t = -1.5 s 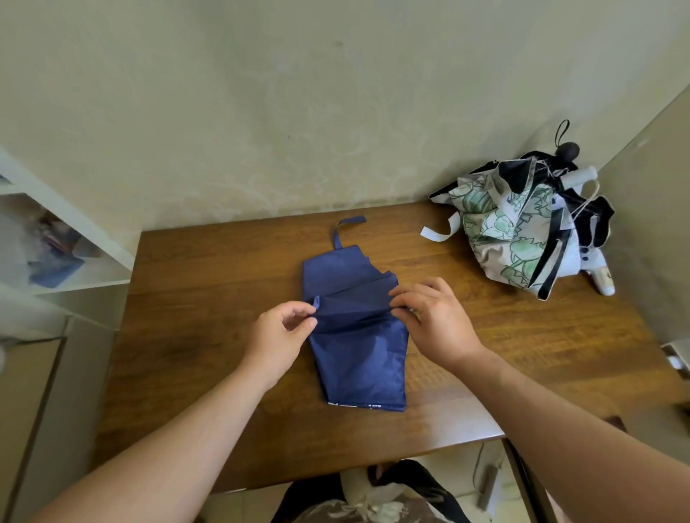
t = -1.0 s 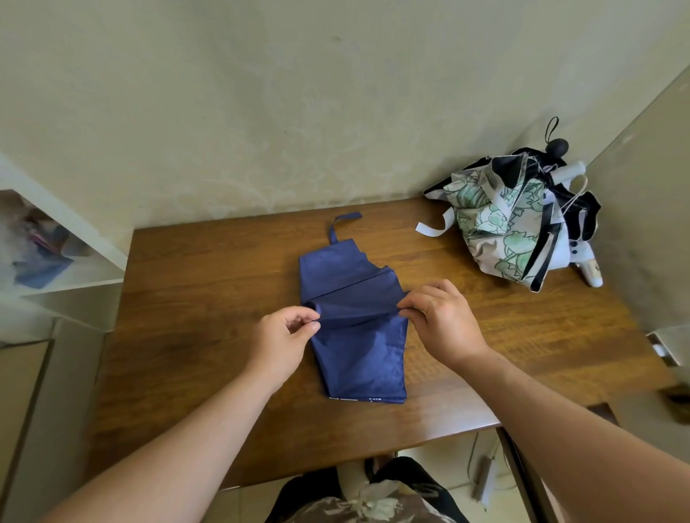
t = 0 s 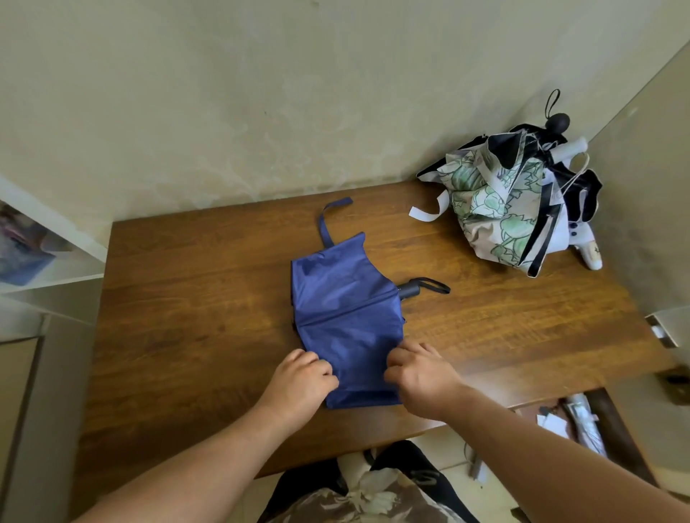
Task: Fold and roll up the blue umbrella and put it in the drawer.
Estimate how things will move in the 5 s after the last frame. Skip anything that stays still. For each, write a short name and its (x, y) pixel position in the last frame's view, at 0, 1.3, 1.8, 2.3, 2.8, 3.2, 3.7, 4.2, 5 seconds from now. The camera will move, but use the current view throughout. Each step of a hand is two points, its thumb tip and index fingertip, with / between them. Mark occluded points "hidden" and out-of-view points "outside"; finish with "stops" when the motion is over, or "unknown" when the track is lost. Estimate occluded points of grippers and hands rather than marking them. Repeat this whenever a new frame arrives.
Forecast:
left hand: (314, 407)/(327, 397) (343, 371)/(353, 323) (335, 410)/(336, 367) (357, 382)/(366, 347) (337, 422)/(348, 382) (312, 317)/(302, 319) (315, 284)/(317, 265) (304, 303)/(310, 293) (317, 303)/(320, 304)
right hand: (406, 391)/(396, 388) (374, 379)/(370, 319) (369, 379)/(375, 320) (372, 380)/(377, 325) (383, 361)/(384, 347) (378, 386)/(366, 338) (379, 386)/(367, 338) (372, 374)/(373, 338) (349, 326)/(363, 296)

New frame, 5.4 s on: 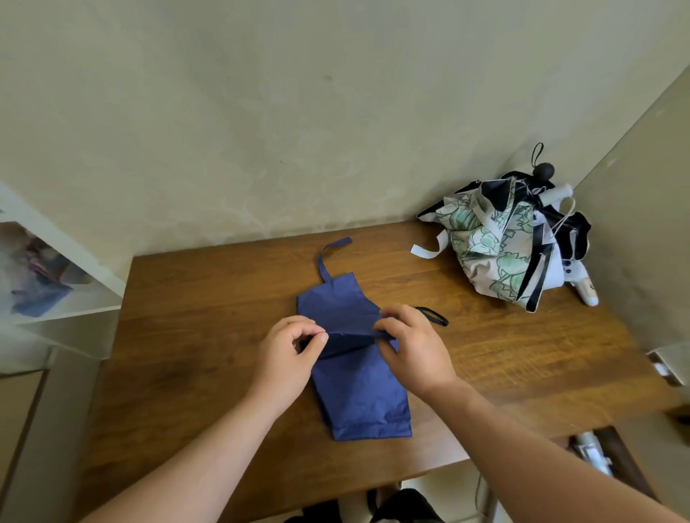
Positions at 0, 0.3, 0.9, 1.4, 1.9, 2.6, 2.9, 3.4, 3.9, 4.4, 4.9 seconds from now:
blue folding umbrella: (354, 348) (359, 348) (355, 352) (352, 351) (361, 337) stops
left hand: (320, 334)/(324, 332) (338, 359)/(332, 341) (330, 421)/(337, 415) (357, 398)/(364, 379) (358, 386)/(361, 351) (361, 415)/(362, 375) (340, 411)/(343, 385) (351, 391)/(355, 357) (335, 418)/(340, 383) (325, 299)/(308, 288) (331, 293)/(318, 271)
right hand: (381, 341)/(378, 330) (401, 345)/(395, 334) (410, 412)/(402, 413) (392, 408)/(384, 403) (384, 380)/(383, 365) (366, 384)/(359, 344) (382, 393)/(388, 333) (390, 394)/(391, 339) (389, 394)/(389, 349) stops

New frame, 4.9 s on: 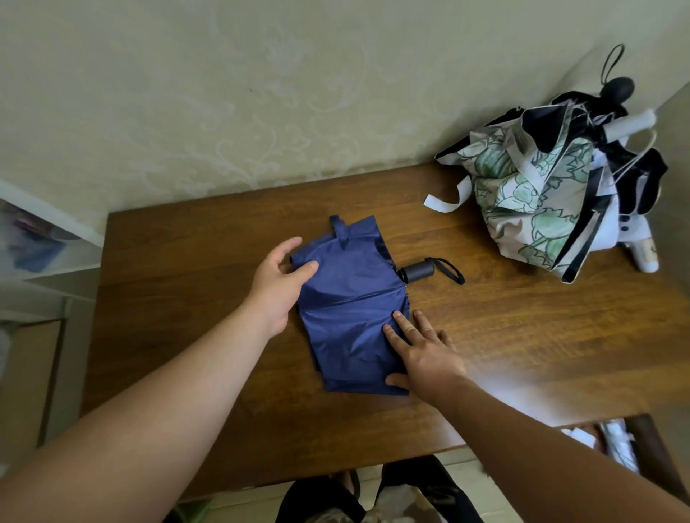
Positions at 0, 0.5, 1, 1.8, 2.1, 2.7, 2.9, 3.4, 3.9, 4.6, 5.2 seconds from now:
blue folding umbrella: (354, 305) (356, 319) (354, 325) (358, 326) (362, 326) (363, 328) (362, 328) (361, 329) (360, 332) stops
left hand: (317, 263)/(302, 235) (312, 286)/(312, 273) (316, 291)/(315, 285) (321, 360)/(330, 356) (322, 373)/(339, 364) (351, 358)/(351, 330) (351, 371)/(351, 326) (347, 377)/(369, 347) (349, 345)/(358, 333) (345, 393)/(352, 358) (356, 316)/(346, 271)
right hand: (385, 375)/(386, 321) (382, 365)/(385, 320) (333, 334)/(365, 304) (409, 353)/(395, 347) (420, 379)/(403, 371) (393, 339)/(380, 336) (395, 357)/(373, 366) (386, 345)/(376, 342) (369, 361)/(370, 312) (373, 350)/(369, 324) (383, 356)/(384, 315)

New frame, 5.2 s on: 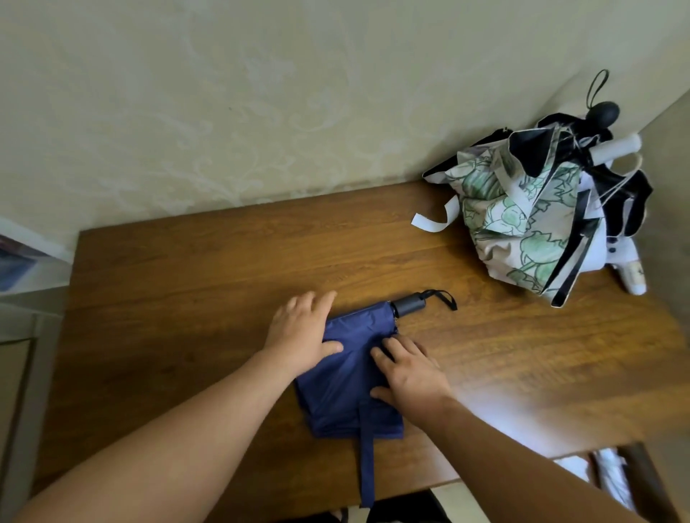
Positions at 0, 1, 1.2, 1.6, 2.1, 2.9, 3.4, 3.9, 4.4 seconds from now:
blue folding umbrella: (349, 362) (358, 363) (360, 364) (357, 380) (309, 351) (213, 303) (364, 310) (295, 268) (159, 132)
left hand: (341, 343)/(332, 294) (338, 363)/(329, 319) (336, 365)/(328, 327) (329, 375)/(320, 361) (286, 355)/(287, 340) (44, 331)/(15, 267) (212, 379)/(121, 294) (279, 278)/(208, 136) (25, 169)/outside
right hand: (369, 385)/(371, 340) (399, 329)/(375, 296) (402, 327)/(383, 302) (399, 346)/(392, 344) (335, 353)/(317, 288) (356, 303)/(324, 222) (543, 246)/(548, 139) (486, 226)/(468, 169) unknown

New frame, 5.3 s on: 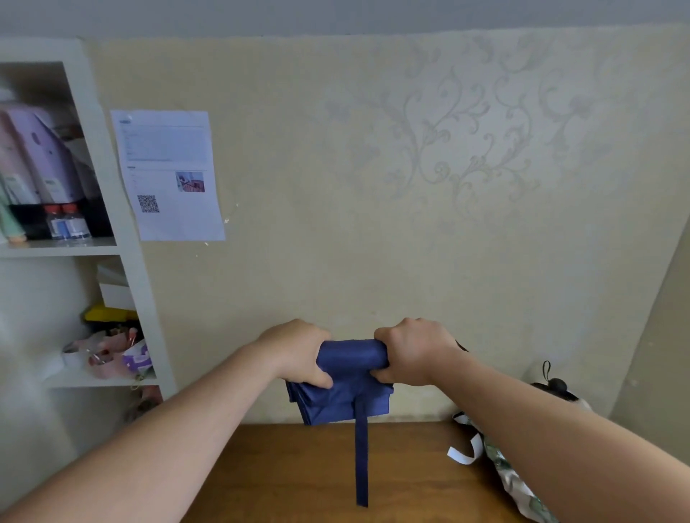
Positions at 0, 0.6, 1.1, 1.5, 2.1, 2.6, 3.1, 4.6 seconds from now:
blue folding umbrella: (351, 369) (350, 364) (345, 358) (350, 357) (357, 371) (355, 373) (354, 366) (354, 350)
left hand: (333, 384)/(327, 358) (317, 369)/(308, 352) (321, 375)/(316, 360) (320, 378)/(309, 360) (320, 367)/(324, 355) (314, 370)/(322, 367) (315, 386)/(313, 382) (319, 364)/(319, 357)
right hand: (380, 369)/(389, 353) (373, 380)/(381, 365) (349, 370)/(351, 346) (384, 364)/(382, 344) (386, 395)/(383, 388) (365, 385)/(352, 355) (382, 372)/(376, 355) (378, 360)/(377, 342)

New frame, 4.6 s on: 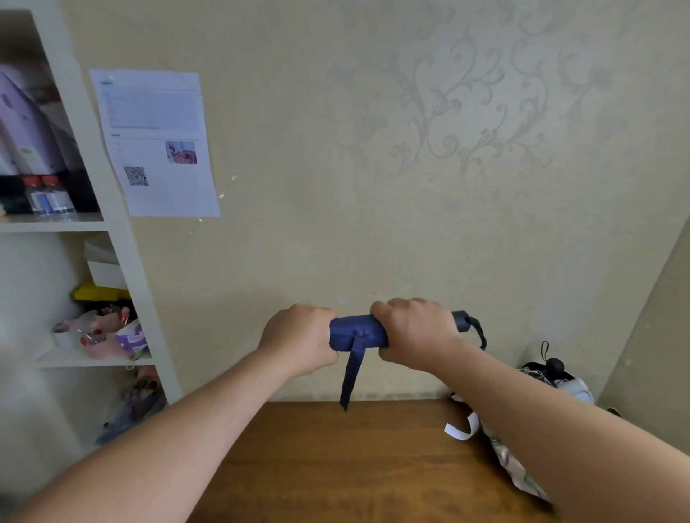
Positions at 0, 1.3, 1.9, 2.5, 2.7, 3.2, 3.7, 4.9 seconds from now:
blue folding umbrella: (360, 331) (362, 340) (365, 340) (362, 345) (362, 352) (361, 358) (363, 357) (372, 318)
left hand: (323, 346)/(323, 339) (335, 345)/(338, 336) (335, 346)/(336, 334) (327, 351)/(324, 351) (325, 358)/(323, 359) (336, 367)/(338, 356) (331, 362)/(331, 363) (353, 352)/(355, 341)
right hand: (384, 342)/(383, 323) (371, 359)/(374, 336) (386, 356)/(392, 342) (382, 359)/(385, 341) (381, 363)/(387, 347) (380, 376)/(387, 368) (384, 368)/(383, 353) (381, 348)/(395, 329)

